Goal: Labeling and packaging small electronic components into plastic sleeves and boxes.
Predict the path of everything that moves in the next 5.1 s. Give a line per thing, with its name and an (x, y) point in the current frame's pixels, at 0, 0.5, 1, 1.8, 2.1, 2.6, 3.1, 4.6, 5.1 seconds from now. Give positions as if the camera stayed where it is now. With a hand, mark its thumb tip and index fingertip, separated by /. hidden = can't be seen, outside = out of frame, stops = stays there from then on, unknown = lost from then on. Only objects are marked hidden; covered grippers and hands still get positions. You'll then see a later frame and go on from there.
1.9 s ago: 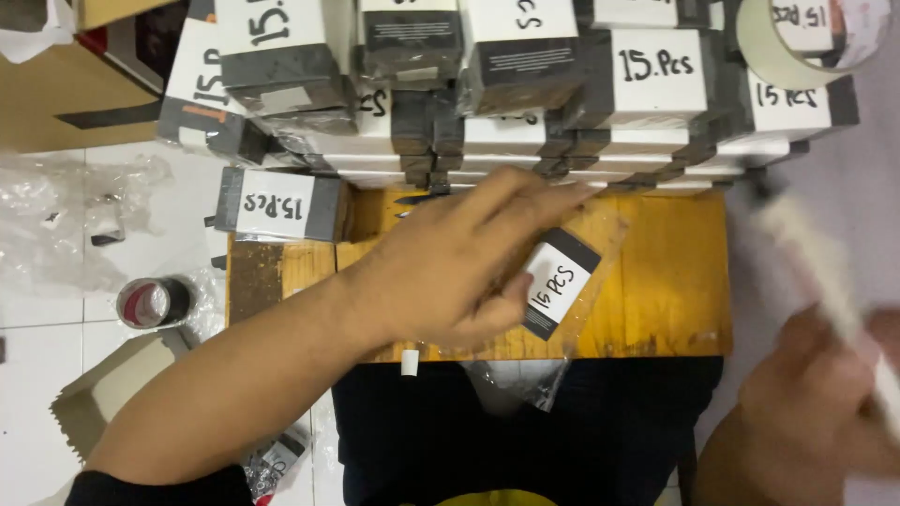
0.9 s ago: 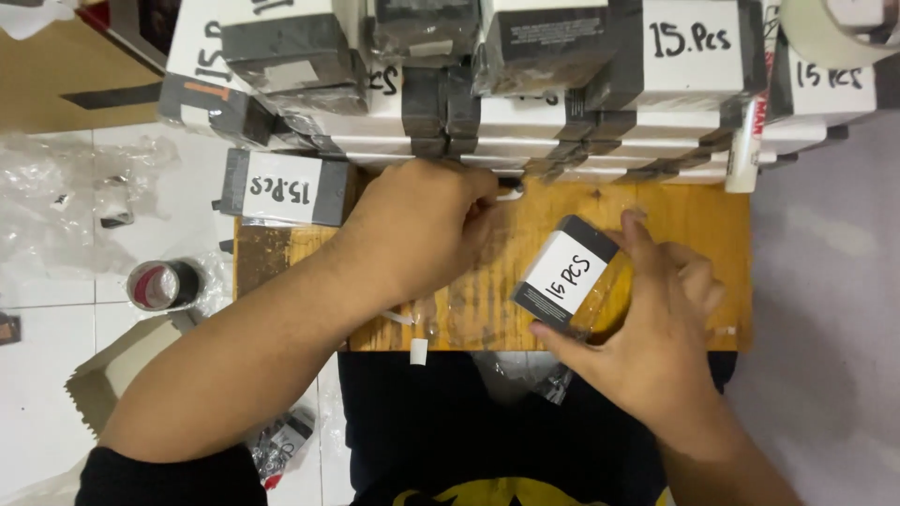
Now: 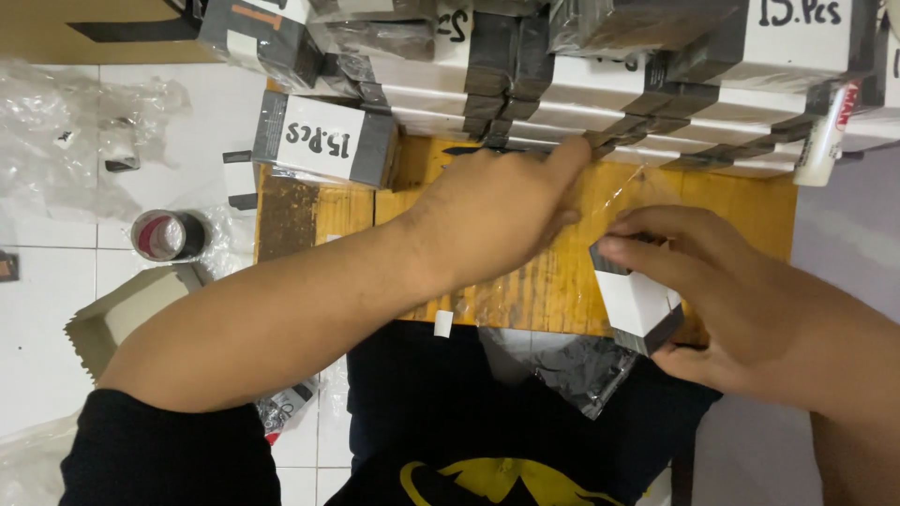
small black and white box: (637, 297) (691, 304) (617, 281) (603, 278) (601, 274) (601, 274) (601, 274) (609, 267) (609, 265)
clear plastic sleeve: (579, 292) (581, 288) (569, 285) (572, 283) (592, 283) (594, 286) (584, 287) (599, 278) (594, 276)
left hand: (572, 213)/(565, 182) (538, 252)/(586, 225) (534, 272)/(573, 234) (536, 272)/(548, 246) (484, 211)/(527, 183) (492, 288)/(529, 252) (508, 264)/(574, 202) (522, 304)/(544, 223) (530, 297)/(552, 223)
right hand: (665, 365)/(612, 246) (693, 390)/(717, 248) (606, 351)/(615, 266) (593, 354)/(605, 255) (701, 284)/(754, 244) (689, 234)/(687, 197) (645, 342)/(699, 256) (599, 306)/(617, 259) (678, 308)/(685, 267)

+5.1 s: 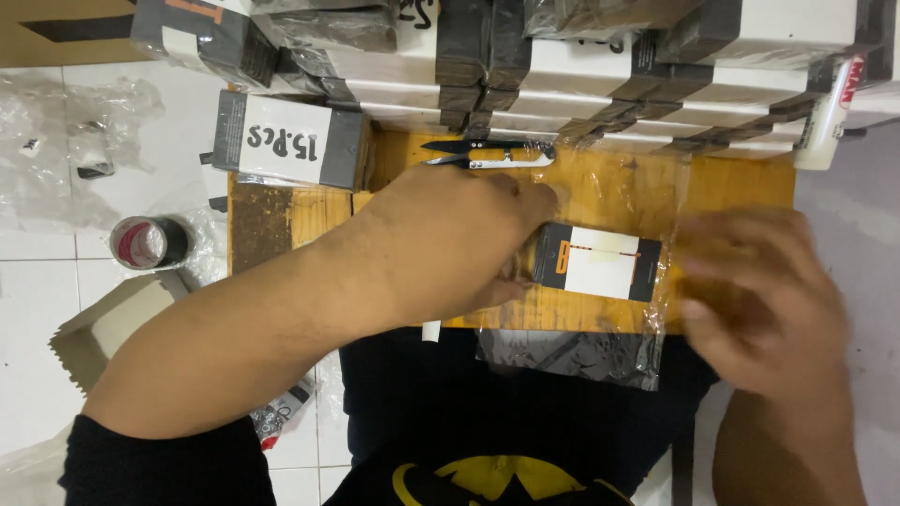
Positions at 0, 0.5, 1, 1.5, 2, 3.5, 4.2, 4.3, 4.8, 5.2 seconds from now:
clear plastic sleeve: (585, 274) (592, 270) (608, 234) (610, 235) (610, 236) (623, 231) (631, 231) (632, 230) (627, 233) (624, 237)
left hand: (519, 299)/(540, 219) (456, 362)/(511, 295) (541, 281)/(544, 271) (528, 289)/(524, 276) (535, 286)/(527, 264) (592, 318)/(607, 245) (591, 316)/(638, 227) (586, 316)/(638, 227) (585, 315)/(628, 236) (573, 321)/(620, 232)
right hand: (674, 302)/(681, 261) (634, 338)/(651, 328) (670, 310)/(683, 292) (658, 309)/(669, 305) (653, 325)/(672, 304) (712, 228)/(707, 215) (676, 198)/(689, 196) (676, 198)/(687, 197) (677, 199)/(691, 197) (634, 345)/(669, 298)

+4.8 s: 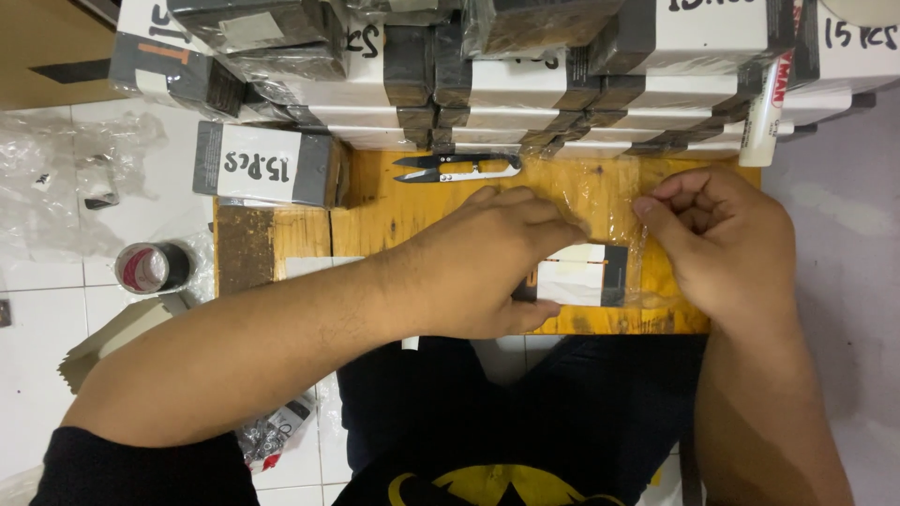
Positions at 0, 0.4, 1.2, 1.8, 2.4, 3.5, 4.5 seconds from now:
left hand: (554, 317)/(591, 238) (544, 323)/(583, 236) (540, 318)/(582, 236) (558, 267)/(553, 263) (561, 260)/(553, 258) (556, 254)/(557, 244) (565, 287)/(550, 259)
right hand: (642, 201)/(654, 198) (607, 345)/(637, 297) (618, 319)/(629, 308) (631, 277)/(638, 273) (621, 264)/(628, 257) (622, 253)/(631, 238) (630, 242)/(635, 227)

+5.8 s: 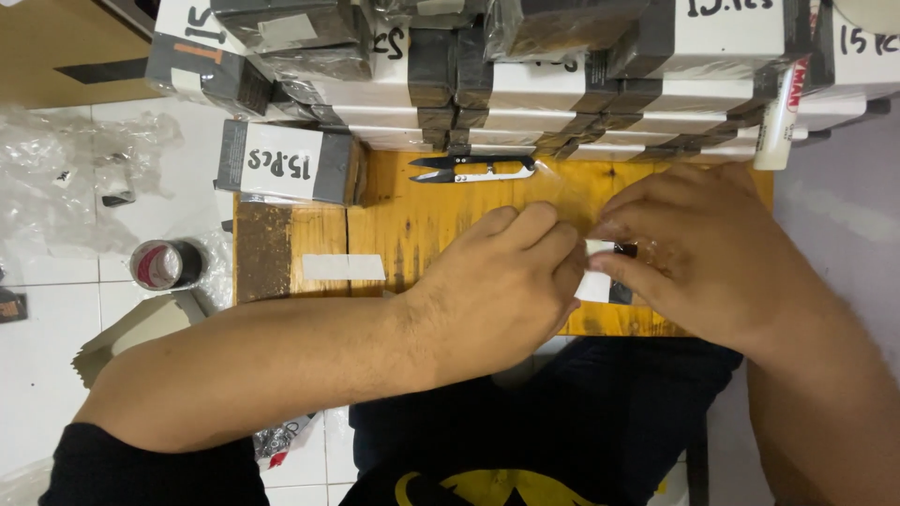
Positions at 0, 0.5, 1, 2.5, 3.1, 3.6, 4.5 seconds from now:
clear plastic sleeve: (596, 260) (593, 280) (590, 286) (576, 262) stops
left hand: (577, 286)/(563, 265) (558, 282)/(578, 251) (557, 257)/(564, 274) (549, 240)/(580, 230) (545, 244)/(579, 237) (561, 251)/(575, 243) (536, 261)/(562, 263)
right hand: (594, 259)/(597, 246) (612, 256)/(607, 255) (611, 259)/(627, 273) (600, 256)/(598, 245) (599, 251)/(602, 251) (598, 251)/(599, 252) (608, 250)/(600, 246)

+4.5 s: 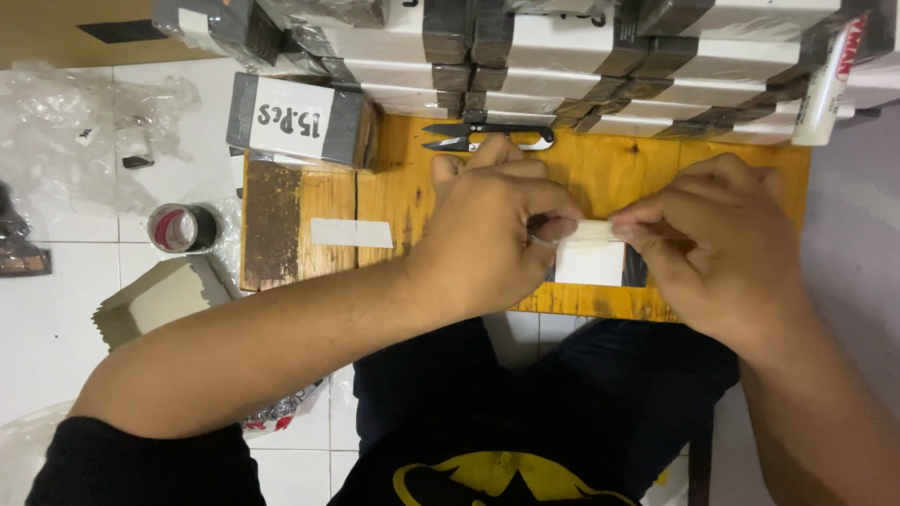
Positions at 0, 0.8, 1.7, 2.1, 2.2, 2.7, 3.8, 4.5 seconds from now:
left hand: (549, 236)/(576, 238) (547, 235)/(567, 238) (553, 240)/(572, 251) (556, 244)/(582, 249) (555, 247)/(577, 256) (569, 271)/(567, 260) (575, 279)/(560, 263) (572, 277)/(573, 272)
right hand: (625, 229)/(617, 226) (651, 263)/(647, 248) (562, 306)/(582, 247) (569, 311)/(584, 250) (574, 311)/(582, 248) (588, 325)/(594, 258) (618, 262)/(613, 264) (604, 272)/(635, 304)

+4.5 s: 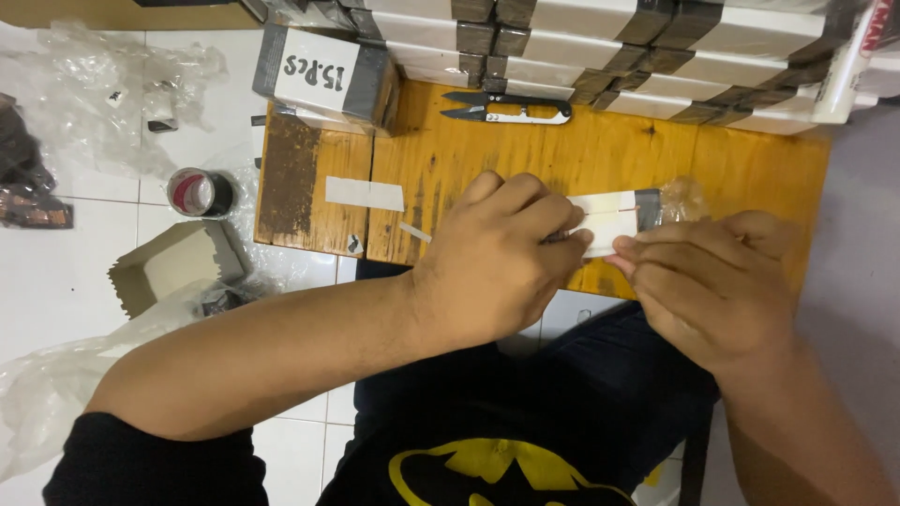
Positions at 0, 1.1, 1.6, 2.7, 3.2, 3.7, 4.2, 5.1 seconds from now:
small black and white box: (605, 224) (603, 225) (601, 228) (601, 258) (587, 253) (619, 229) (611, 256) (621, 253)
clear plastic sleeve: (613, 221) (614, 217) (607, 224) (602, 266) (589, 260) (621, 223) (612, 262) (620, 260)
small piece of white tape: hidden hidden (432, 269) (432, 269) (432, 269) (554, 265) (726, 258) (661, 261)
left hand: (578, 242)/(580, 238) (583, 247)/(620, 243) (576, 284)/(633, 215) (634, 301)/(634, 230) (608, 278)/(590, 270) (820, 184)/(794, 150) (643, 298)/(652, 235) (651, 313)/(652, 228)
right hand: (611, 243)/(639, 275) (617, 241)/(623, 254) (625, 270)/(618, 264) (702, 268)/(645, 251) (603, 263)/(587, 236) (558, 209)/(565, 222) (734, 270)/(738, 256) (667, 251)/(707, 269)

